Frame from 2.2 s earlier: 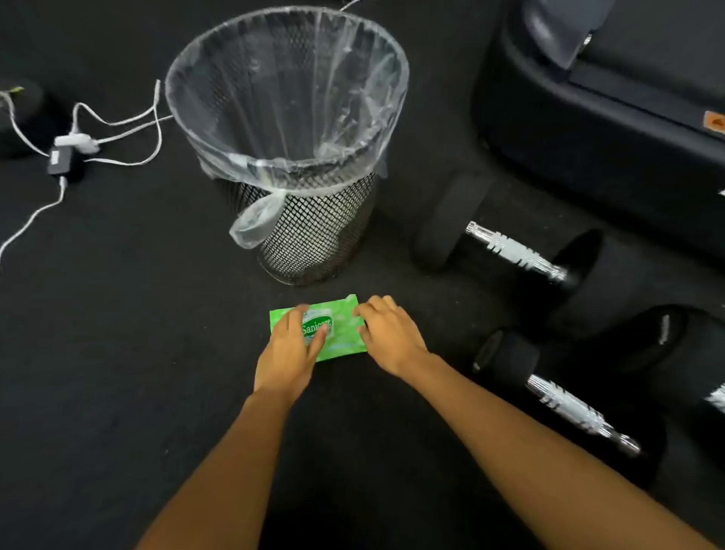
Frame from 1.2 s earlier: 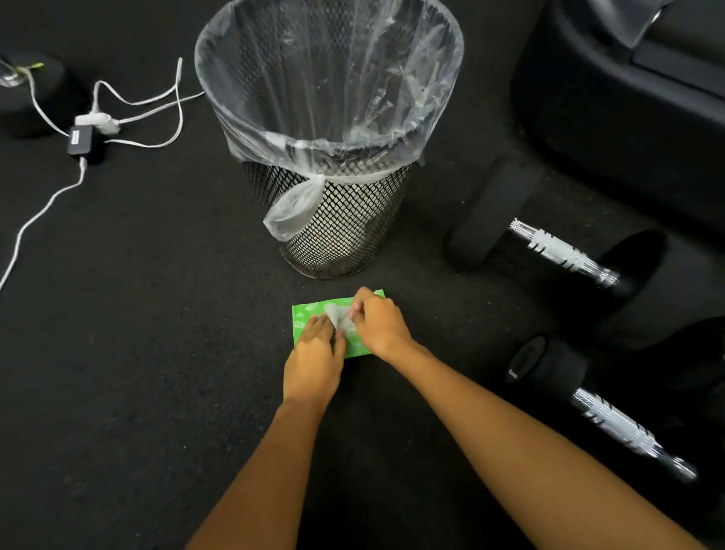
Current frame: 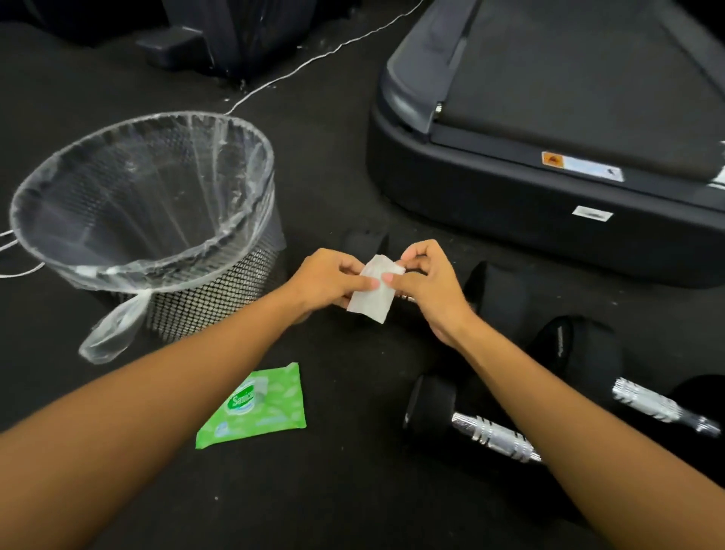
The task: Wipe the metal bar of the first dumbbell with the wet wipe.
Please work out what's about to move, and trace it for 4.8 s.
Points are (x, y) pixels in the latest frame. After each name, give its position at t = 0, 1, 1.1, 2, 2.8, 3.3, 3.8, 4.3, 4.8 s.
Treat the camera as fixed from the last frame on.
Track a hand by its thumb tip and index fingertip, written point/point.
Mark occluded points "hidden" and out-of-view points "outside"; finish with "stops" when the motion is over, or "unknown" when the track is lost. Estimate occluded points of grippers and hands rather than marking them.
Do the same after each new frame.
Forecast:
white wet wipe: (375, 289) (386, 286) (382, 285) (387, 285) (387, 286) (389, 285) (390, 287) stops
left hand: (377, 283)/(375, 279) (377, 236)/(376, 226) stops
right hand: (385, 277)/(402, 258) (390, 287)/(397, 267) (388, 294)/(390, 275) (391, 294)/(390, 270) (389, 283)/(385, 265) (391, 280)/(386, 268) (389, 288)/(390, 271) (401, 304)/(399, 290) (396, 288)/(401, 270)

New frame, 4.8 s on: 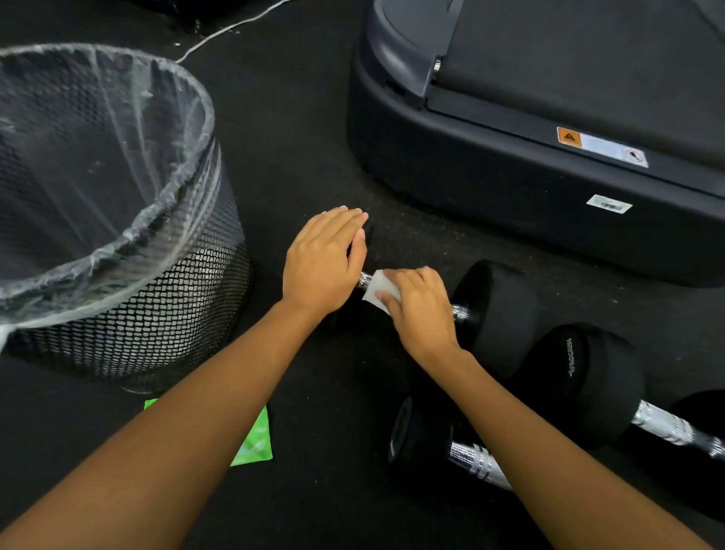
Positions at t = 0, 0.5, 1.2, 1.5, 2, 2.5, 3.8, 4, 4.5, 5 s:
white wet wipe: (381, 290) (397, 294) (369, 282) (387, 291) (382, 290) (385, 292) (364, 283) (387, 291) (385, 292) (380, 288)
right hand: (382, 290)/(387, 267) (402, 292)/(395, 267) (378, 276)/(374, 273) (388, 295)/(388, 267) (389, 308)/(386, 280) (388, 288)/(388, 265) (364, 291)/(369, 265) (394, 319)/(398, 290) (392, 308)/(396, 280) (390, 279)/(387, 268)

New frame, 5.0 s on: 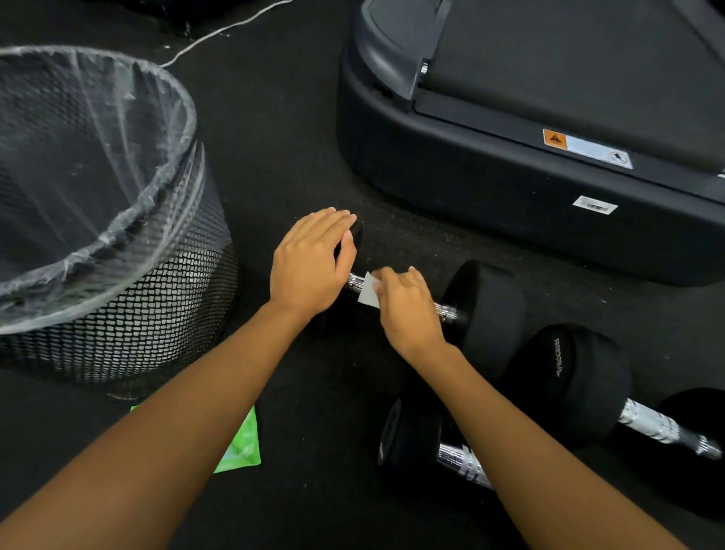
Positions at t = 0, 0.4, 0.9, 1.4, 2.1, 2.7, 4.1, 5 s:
white wet wipe: (369, 290) (357, 283) (356, 283) (349, 289) (371, 288) (369, 289) (356, 286) (375, 295)
right hand: (379, 281)/(376, 270) (367, 279)/(365, 272) (363, 275)/(361, 273) (360, 309)/(359, 282) (383, 275)/(380, 272) (377, 303)/(371, 271) (365, 280)/(358, 266) (382, 314)/(380, 290)

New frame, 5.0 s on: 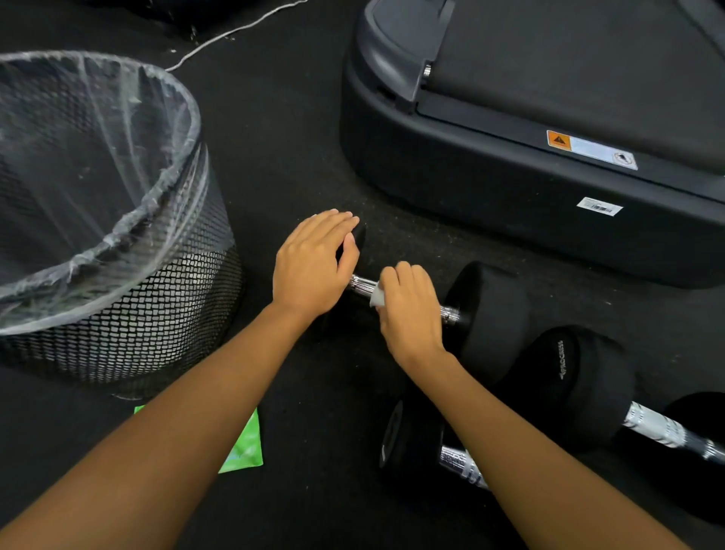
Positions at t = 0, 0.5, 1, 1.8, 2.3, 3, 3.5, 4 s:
white wet wipe: (377, 297) (379, 294) (374, 294) (364, 284) (361, 286) (377, 292) (376, 291) (356, 286)
right hand: (385, 315)/(383, 292) (379, 293)/(380, 276) (378, 294)/(369, 263) (366, 275)/(370, 277) (364, 296)/(366, 266) (371, 296)/(374, 267) (376, 298)/(378, 265) (360, 289)/(357, 274)

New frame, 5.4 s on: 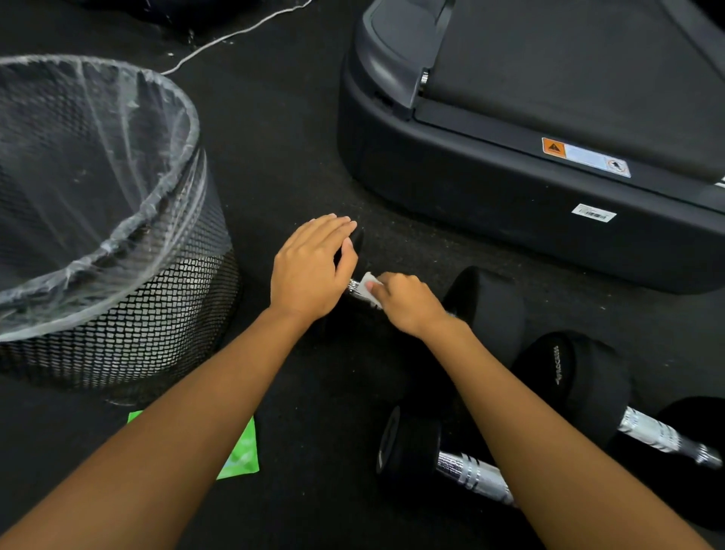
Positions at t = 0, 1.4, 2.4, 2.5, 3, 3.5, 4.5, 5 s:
white wet wipe: (369, 287) (374, 295) (354, 292) (354, 291) (364, 295) (372, 296) (355, 292) (353, 288)
right hand: (367, 281)/(373, 288) (380, 289)/(376, 280) (364, 313)/(361, 288) (355, 302)/(359, 281) (373, 298)/(365, 271) (371, 299)/(370, 278) (358, 290)/(355, 274) (358, 286)/(358, 283)

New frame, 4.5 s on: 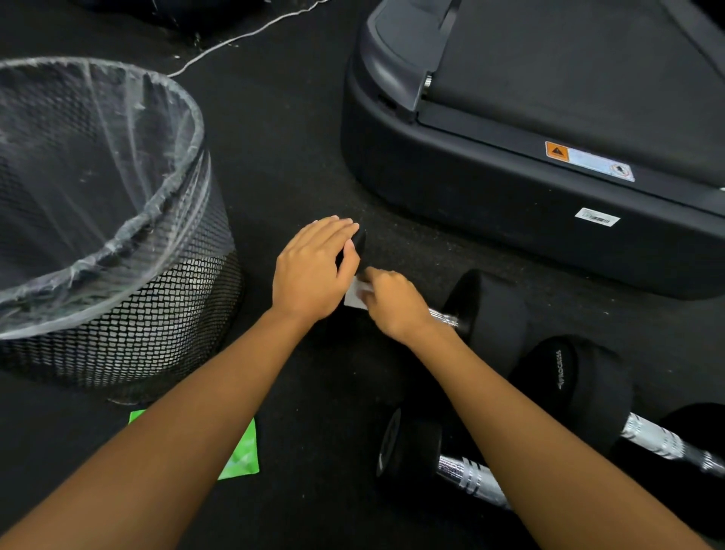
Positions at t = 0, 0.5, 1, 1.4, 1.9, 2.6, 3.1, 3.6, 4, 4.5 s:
white wet wipe: (357, 294) (355, 290) (356, 287) (372, 290) (373, 300) (391, 305) (412, 315) (433, 317) (438, 315) (449, 319)
left hand: (348, 239)/(350, 223) (347, 239)/(350, 223) (349, 238)/(351, 223) (349, 239)/(351, 224) (348, 239)/(351, 224) (354, 243)/(352, 225) (404, 305)/(423, 272) (433, 302)/(429, 302) (444, 297)/(428, 302) (451, 303)/(437, 310)
right hand: (360, 292)/(357, 276) (360, 288)/(360, 285) (361, 284)/(361, 287) (377, 281)/(381, 288) (370, 293)/(376, 274) (392, 302)/(397, 274) (490, 277)/(488, 261) (499, 282)/(487, 265) (495, 281)/(488, 266) (491, 284)/(484, 266)

